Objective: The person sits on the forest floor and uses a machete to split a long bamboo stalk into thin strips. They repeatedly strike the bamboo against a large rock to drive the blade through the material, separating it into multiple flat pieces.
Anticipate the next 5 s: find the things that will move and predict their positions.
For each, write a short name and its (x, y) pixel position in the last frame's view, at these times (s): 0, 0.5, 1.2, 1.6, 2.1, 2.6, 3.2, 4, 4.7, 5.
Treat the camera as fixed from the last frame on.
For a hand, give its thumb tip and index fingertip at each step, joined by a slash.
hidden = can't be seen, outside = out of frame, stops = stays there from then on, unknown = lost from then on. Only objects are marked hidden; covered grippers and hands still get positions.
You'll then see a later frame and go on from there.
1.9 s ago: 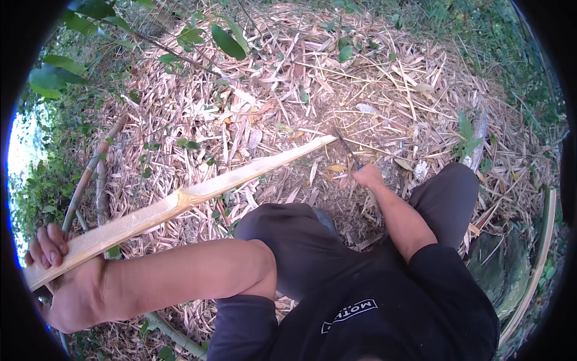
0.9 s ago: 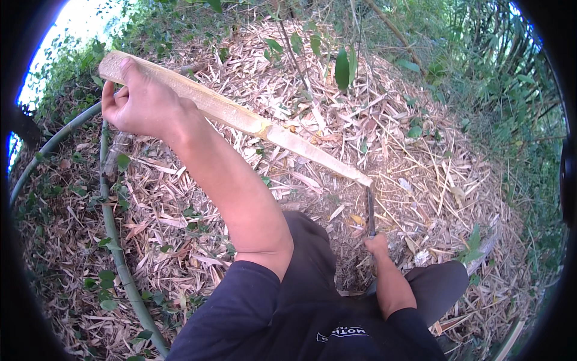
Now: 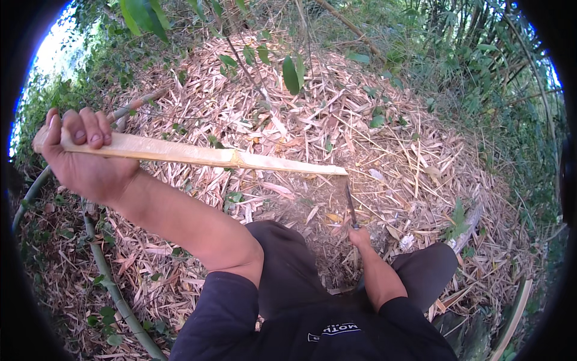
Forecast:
long flat bamboo strip: (221, 158) (226, 128) (246, 101) (257, 97) (319, 88) (467, 135) (392, 148) (355, 141) (466, 194) (495, 259)
machete with wooden handle: (351, 207) (350, 209) (352, 212) (344, 215) (347, 222) (347, 222) (347, 222) (342, 219) (467, 313) hidden
left hand: (54, 124)/(61, 110) (61, 105)/(79, 104) (135, 45)/(130, 65) (142, 32)/(136, 43) outside (434, 133)/(423, 132) (392, 153)/(377, 148) (362, 144)/(345, 140) (456, 189)/(445, 176) (492, 264)/(491, 248)
right hand: (347, 226)/(357, 231) (350, 228)/(356, 233) (348, 233)/(359, 233) (346, 229)/(355, 225) (338, 120)/(345, 111) (478, 127)/(469, 133) (440, 144)/(434, 151) (350, 247)/(357, 235) (435, 326)/(440, 327) outside

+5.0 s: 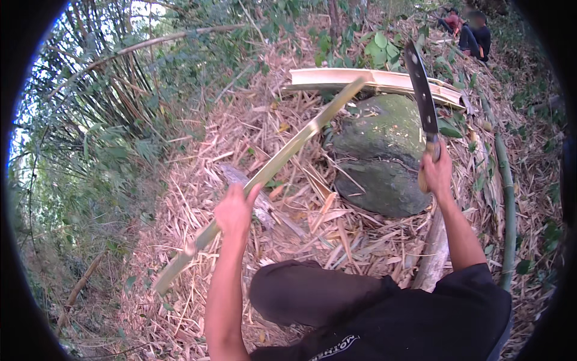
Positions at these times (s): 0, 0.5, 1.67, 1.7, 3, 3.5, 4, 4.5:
long flat bamboo strip: (255, 185) (328, 164) (338, 165) (338, 166) (333, 173) (339, 185) (332, 171) (335, 177)
machete with wooden handle: (426, 108) (402, 122) (399, 119) (399, 119) (436, 45) (394, 129) (427, 127) (404, 126)
left hand: (261, 188)/(244, 196) (347, 159)/(330, 162) (356, 165)/(338, 166) (355, 165)/(337, 166) (358, 164)/(347, 168) (352, 182)/(340, 191) (351, 167)/(333, 163) (358, 164)/(348, 166)
right hand: (424, 156)/(428, 146) (422, 153)/(429, 144) (416, 147)/(425, 141) (416, 147)/(425, 141) (425, 105)/(430, 96) (416, 160)/(421, 151) (430, 166)/(432, 165) (426, 161)/(430, 152)

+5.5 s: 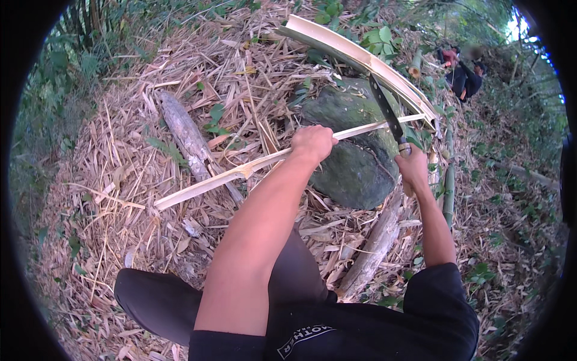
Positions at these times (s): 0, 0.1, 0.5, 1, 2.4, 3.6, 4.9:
long flat bamboo strip: (293, 151) (284, 153) (291, 148) (300, 151) (283, 149) (291, 141) (117, 298)
machete with wooden handle: (390, 117) (401, 95) (410, 119) (382, 121) (404, 96) (398, 132) (213, 209)
left hand: (335, 142)/(324, 142) (329, 141)/(318, 140) (337, 139)/(326, 139) (328, 149)/(312, 155) (339, 143)/(323, 141) (332, 142)/(310, 140) (123, 308)/(116, 317)
right hand: (398, 156)/(403, 151) (409, 138)/(412, 134) (415, 138)/(418, 133) (391, 161)/(397, 156) (411, 143)/(413, 140) (392, 174)/(392, 173) (165, 175)/(157, 159)

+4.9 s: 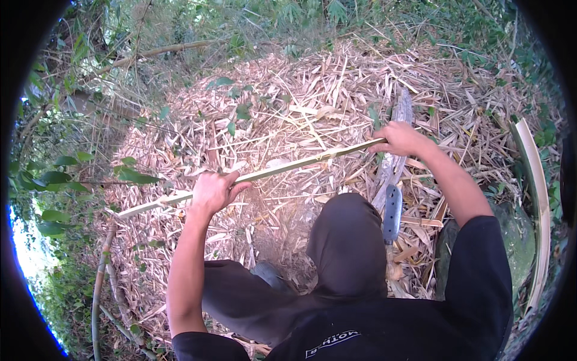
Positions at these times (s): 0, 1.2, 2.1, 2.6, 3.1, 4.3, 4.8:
long flat bamboo strip: (252, 177) (271, 199) (234, 203) (213, 178) (203, 158) (180, 197) (167, 237)
machete with wooden handle: (392, 217) (392, 217) (392, 217) (392, 217) (392, 217) (396, 195) (391, 179)
short bamboo offcut: (358, 147) (385, 206) (392, 161) (421, 31) hidden hidden hidden
left hand: (247, 186)/(231, 183) (276, 206)/(266, 201) (228, 196)/(233, 208) (202, 182)/(215, 199) (201, 168)/(213, 175) (156, 191)/(163, 183) (122, 255)/(139, 245)
right hand: (374, 153)/(376, 137) (400, 209)/(413, 224) (403, 176)/(407, 198) (479, 56)/(510, 59) (285, 247)/(285, 223) (394, 258)/(398, 258) (382, 216)/(382, 217)

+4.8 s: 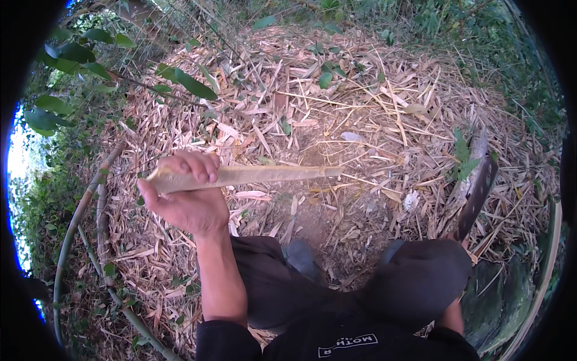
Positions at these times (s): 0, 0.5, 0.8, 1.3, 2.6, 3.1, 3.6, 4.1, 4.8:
long flat bamboo strip: (243, 175) (258, 213) (252, 214) (265, 230) (277, 221) (284, 224) (273, 224) (270, 217) (263, 209)
machete with wooden handle: (475, 203) (241, 156) (239, 202) (206, 268) (234, 240) (263, 210) (250, 217) (316, 184) (317, 179)
left hand: (139, 183)/(183, 174) (181, 278)/(211, 253) (172, 271)/(199, 254) (190, 307)/(210, 292) (195, 315)/(219, 291) (209, 318)/(237, 296) (196, 309)/(215, 295) (177, 286)/(200, 278) (142, 265)/(167, 263)
right hand: (448, 235)/(445, 236) (306, 205)/(309, 187) (287, 237)/(294, 220) (288, 263)/(298, 250) (300, 252)/(305, 239) (318, 220)/(319, 212) (309, 225)/(310, 216) (337, 194)/(336, 191) (342, 196)/(344, 195)

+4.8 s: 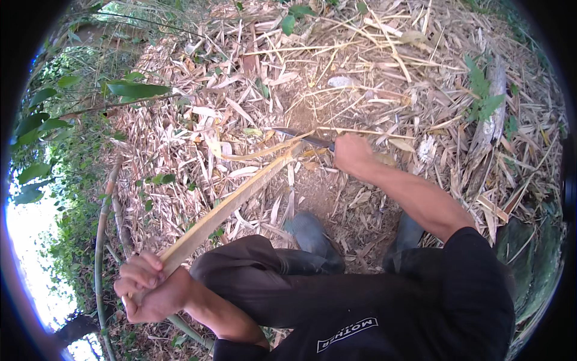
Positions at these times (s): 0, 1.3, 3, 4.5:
long flat bamboo strip: (230, 206) (233, 228) (290, 232) (285, 231)
machete with wooden handle: (311, 140) (374, 136) (297, 187) (308, 194)
left hand: (121, 299)/(141, 292) (135, 309)/(151, 308) outside outside/(220, 359)
right hand: (343, 154)/(346, 153) (416, 160)/(421, 152) (350, 199)/(352, 190) (360, 185)/(363, 178)

